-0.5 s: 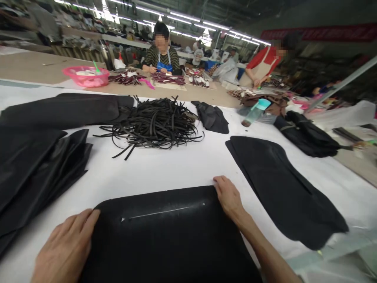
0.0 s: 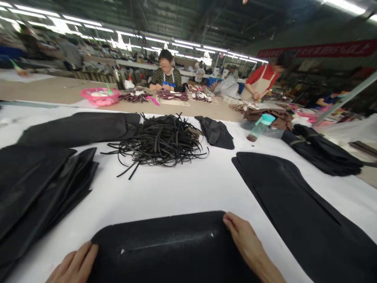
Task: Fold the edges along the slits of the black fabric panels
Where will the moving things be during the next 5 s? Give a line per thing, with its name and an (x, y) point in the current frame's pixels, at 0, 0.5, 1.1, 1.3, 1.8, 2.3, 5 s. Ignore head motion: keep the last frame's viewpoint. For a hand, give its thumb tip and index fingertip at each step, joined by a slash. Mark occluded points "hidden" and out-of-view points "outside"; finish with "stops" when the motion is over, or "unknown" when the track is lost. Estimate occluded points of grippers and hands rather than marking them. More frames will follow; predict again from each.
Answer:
black fabric panel with slit: (171, 258) (155, 226) outside stops
thin black strip: hidden (132, 169) (128, 176) (141, 183) (160, 190) (190, 198) outside
right hand: (227, 218)/(227, 228) (164, 179)/(161, 178) (130, 176)/(128, 179) (136, 190)/(135, 194) (173, 209)/(167, 216) (201, 190)/(199, 196) (198, 279)/outside

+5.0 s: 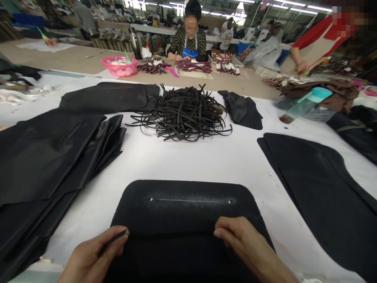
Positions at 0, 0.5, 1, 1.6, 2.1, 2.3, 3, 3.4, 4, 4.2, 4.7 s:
thin black strip: (171, 235) (193, 209) (187, 206) (190, 204) (191, 206) (192, 205) (192, 205) (192, 206) (192, 205) (192, 204) (196, 207)
thin black strip: hidden hidden hidden (99, 236) (91, 240) (86, 244) (86, 247) (86, 246) (88, 250) (84, 254) (102, 228)
right hand: (216, 232)/(219, 244) (238, 209)/(239, 218) (235, 205)/(239, 216) (233, 203)/(239, 216) (232, 205)/(239, 218) (232, 205)/(239, 218) (231, 208)/(237, 218) (232, 206)/(237, 219) (232, 206)/(240, 216) (234, 204)/(241, 211) (241, 203)/(242, 206)

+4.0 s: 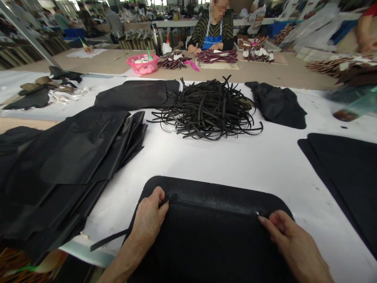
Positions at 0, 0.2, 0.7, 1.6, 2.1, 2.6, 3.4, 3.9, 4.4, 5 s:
thin black strip: (115, 237) (112, 239) (126, 220) (134, 216) (133, 211) (115, 211) (208, 233) (218, 205) (216, 201) (214, 200)
left hand: (163, 202)/(162, 204) (161, 201)/(159, 202) (178, 227)/(194, 216) (199, 231)/(221, 226) (191, 232)/(212, 222) (150, 223)/(171, 208) (196, 241)/(198, 231) (171, 194)/(170, 199) (169, 190)/(169, 196) (171, 189)/(168, 196)
right hand: (261, 219)/(272, 233) (264, 217)/(273, 227) (277, 219)/(276, 221) (225, 229)/(218, 212) (240, 236)/(222, 215) (281, 245)/(267, 225) (222, 232)/(228, 250) (262, 210)/(267, 229) (261, 206)/(265, 221) (260, 205)/(265, 219)

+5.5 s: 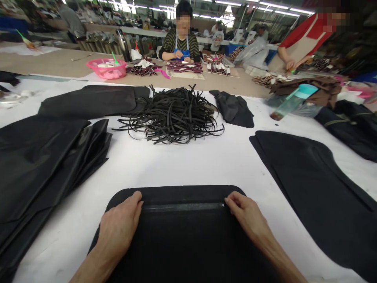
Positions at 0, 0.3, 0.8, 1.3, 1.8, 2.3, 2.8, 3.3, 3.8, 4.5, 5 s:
black fabric panel with slit: (183, 240) (183, 240) (183, 240) (183, 240) (183, 240) (183, 240) (181, 242) (179, 241) (176, 249) (180, 250) (182, 247)
thin black strip: (183, 211) (183, 211) (183, 211) (183, 211) (183, 211) (183, 211) (183, 211) (183, 211) (183, 211) (177, 218) (183, 219)
thin black strip: (184, 200) (184, 201) (185, 200) (178, 201) (181, 201) (185, 202) (179, 201) (179, 201) (179, 191) (178, 210) (178, 210)
left hand: (138, 202)/(140, 206) (136, 215)/(149, 205) (135, 224)/(158, 205) (140, 223)/(158, 205) (165, 219)/(177, 202) (153, 224)/(164, 204) (109, 220)/(128, 204) (169, 250)/(189, 235) (166, 243)/(187, 229) (194, 218)/(200, 222) (154, 223)/(163, 219)
right hand: (226, 198)/(230, 209) (228, 198)/(230, 208) (228, 199)/(232, 207) (202, 214)/(191, 203) (195, 215)/(182, 199) (227, 213)/(210, 201) (237, 206)/(227, 199) (190, 192)/(190, 189) (204, 184)/(202, 190) (213, 195)/(205, 191) (213, 217)/(208, 224)

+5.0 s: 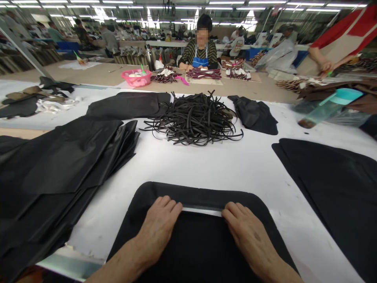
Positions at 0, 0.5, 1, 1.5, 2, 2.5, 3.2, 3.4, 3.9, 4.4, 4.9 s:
black fabric panel with slit: (199, 241) (201, 244) (197, 242) (197, 238) (196, 240) (197, 242) (194, 239) (198, 239) (193, 237) stops
left hand: (175, 213)/(183, 212) (165, 210)/(175, 207) (186, 214)/(193, 213) (187, 215)/(193, 211) (186, 221)/(195, 212) (174, 221)/(188, 213) (174, 221)/(188, 213) (172, 223)/(183, 212) (152, 219)/(163, 211) (146, 213)/(159, 208) (144, 214)/(160, 205)
right hand: (231, 219)/(225, 225) (210, 218)/(203, 219) (204, 216)/(199, 218) (204, 216)/(198, 213) (203, 220)/(196, 215) (236, 226)/(226, 217) (255, 232)/(238, 215) (259, 236)/(239, 216) (259, 237)/(239, 216) (251, 234)/(239, 217) (210, 226)/(196, 213)

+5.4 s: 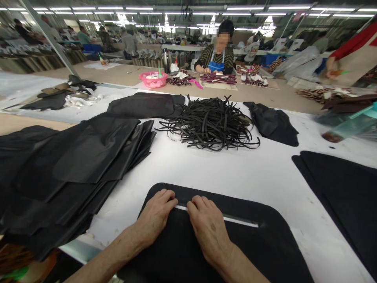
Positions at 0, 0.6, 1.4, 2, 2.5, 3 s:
thin black strip: (224, 215) (224, 214) (209, 206) stops
left hand: (170, 205)/(180, 207) (176, 202)/(179, 206) (176, 199)/(180, 202) (178, 196)/(180, 201) (176, 194)/(177, 201) (182, 211)/(189, 206)
right hand: (194, 210)/(189, 212) (191, 204)/(190, 209) (227, 209)/(224, 212) (230, 207)/(228, 216) (230, 206)/(228, 213) (230, 205)/(229, 212)

